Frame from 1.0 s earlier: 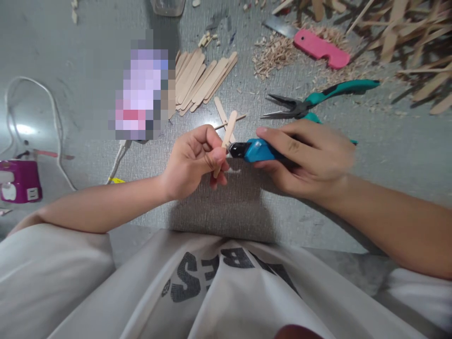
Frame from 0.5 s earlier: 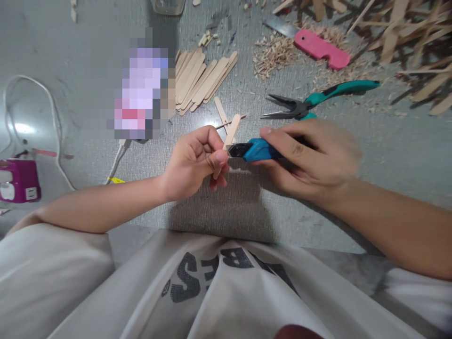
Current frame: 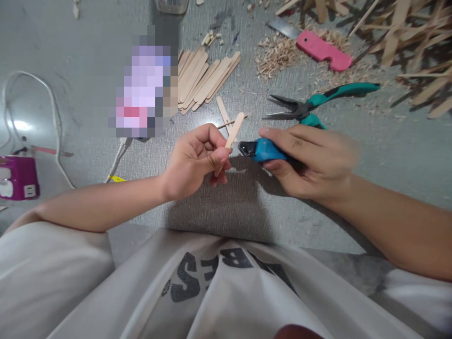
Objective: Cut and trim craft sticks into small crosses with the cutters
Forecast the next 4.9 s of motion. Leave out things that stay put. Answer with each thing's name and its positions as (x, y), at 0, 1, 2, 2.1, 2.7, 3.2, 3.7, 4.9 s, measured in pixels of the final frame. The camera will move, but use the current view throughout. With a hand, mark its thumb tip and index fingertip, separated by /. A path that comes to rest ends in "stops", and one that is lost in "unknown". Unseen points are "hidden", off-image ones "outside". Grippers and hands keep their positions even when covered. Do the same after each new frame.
blue utility knife: (271, 151) (269, 151) (269, 157) (268, 155) (269, 150) (270, 152) (271, 151) (264, 162)
wooden craft stick: (230, 141) (229, 139) (231, 139) (231, 138) (228, 137) (232, 137) (232, 137) (228, 154)
left hand: (249, 147)/(216, 152) (246, 145)/(214, 151) (252, 150)/(218, 151) (252, 148)/(218, 150) (248, 147)/(217, 147) (245, 150)/(221, 149) (248, 151)/(224, 151) (251, 176)/(210, 164)
right hand: (263, 166)/(252, 132) (262, 164)/(248, 134) (266, 169)/(243, 153) (264, 168)/(246, 149) (262, 162)/(249, 140) (263, 165)/(248, 140) (264, 162)/(248, 138) (257, 173)/(242, 149)

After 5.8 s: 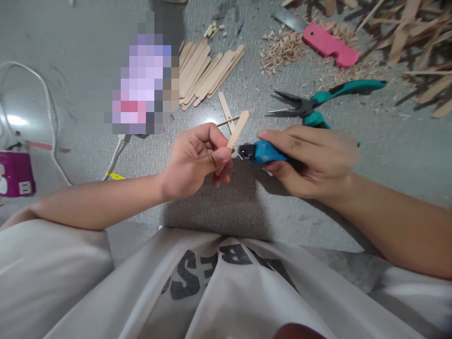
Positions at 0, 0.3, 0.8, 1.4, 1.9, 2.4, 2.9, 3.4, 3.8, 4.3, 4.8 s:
left hand: (252, 152)/(216, 152) (253, 160)/(212, 157) (252, 145)/(216, 151) (251, 145)/(216, 151) (252, 149)/(213, 156) (252, 140)/(214, 150) (254, 145)/(214, 148) (253, 141)/(216, 147) (254, 143)/(216, 147) (254, 142)/(214, 148) (255, 153)/(215, 154)
right hand: (260, 166)/(249, 138) (261, 167)/(244, 148) (256, 163)/(257, 128) (263, 166)/(245, 144) (255, 163)/(246, 142) (257, 165)/(251, 133) (262, 162)/(248, 135) stops

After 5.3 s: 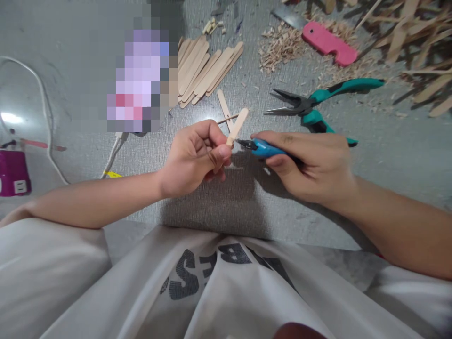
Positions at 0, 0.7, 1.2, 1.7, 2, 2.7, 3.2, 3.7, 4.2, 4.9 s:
blue utility knife: (269, 150) (271, 144) (273, 140) (270, 149) (269, 148) (276, 143) (272, 145) (271, 150) (274, 146) (304, 121)
wooden craft stick: (232, 137) (229, 130) (229, 129) (231, 133) (232, 137) (232, 131) (233, 131) (233, 135) (232, 130) (242, 146)
left hand: (252, 152)/(216, 151) (252, 143)/(216, 143) (251, 134)/(216, 141) (252, 138)/(216, 145) (258, 144)/(215, 150) (254, 137)/(218, 145) (254, 137)/(217, 145) (256, 147)/(214, 150) (251, 140)/(219, 143) (232, 155)/(240, 129)
right hand: (263, 162)/(245, 146) (261, 155)/(250, 136) (264, 152)/(252, 131) (261, 162)/(248, 136) (256, 160)/(249, 133) (264, 158)/(253, 131) (263, 157)/(250, 133) (266, 160)/(248, 156) (273, 152)/(273, 169) (303, 139)/(275, 125)

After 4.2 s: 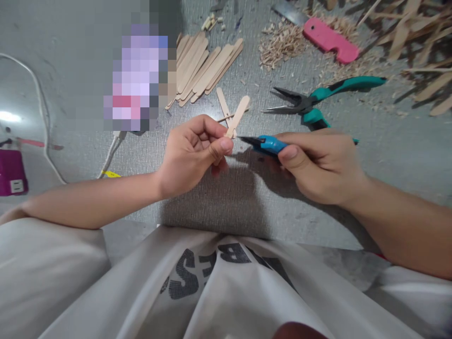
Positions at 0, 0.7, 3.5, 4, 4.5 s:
blue utility knife: (274, 145) (304, 120) hidden (327, 210) (324, 215)
wooden craft stick: (232, 128) (241, 145) (245, 163) stops
left hand: (251, 139)/(219, 141) (231, 154)/(240, 128) (235, 216)/(265, 179) stops
right hand: (273, 151)/(272, 168) (304, 138)/(275, 124) unknown

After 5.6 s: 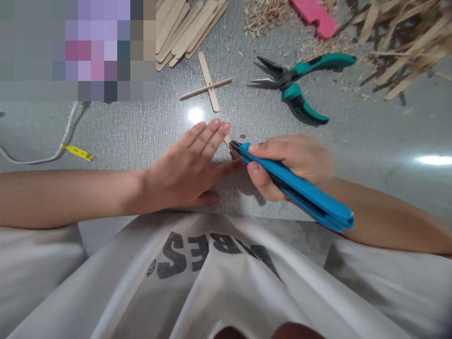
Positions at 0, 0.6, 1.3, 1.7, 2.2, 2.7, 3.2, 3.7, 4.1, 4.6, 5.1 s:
blue utility knife: hidden (293, 185) (290, 184) (293, 183) (279, 189) (294, 199) (293, 185) (292, 184) (287, 189) (279, 190) (278, 190)

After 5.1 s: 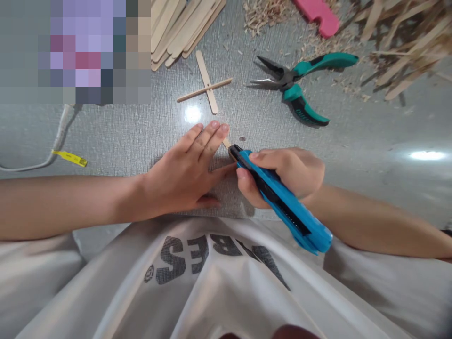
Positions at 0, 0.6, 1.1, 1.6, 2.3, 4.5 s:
blue utility knife: (280, 196) (295, 186) (294, 186) (290, 189) (287, 191) hidden
left hand: (214, 199)/(235, 157) (216, 201)/(245, 157) (216, 201)/(244, 157) (215, 199)/(243, 156) (214, 200)/(242, 155) (212, 198)/(244, 152)
right hand: (241, 167)/(246, 173) (253, 161)/(253, 162) (250, 162)/(252, 163) (250, 162)/(252, 170) (244, 165)/(249, 164) unknown

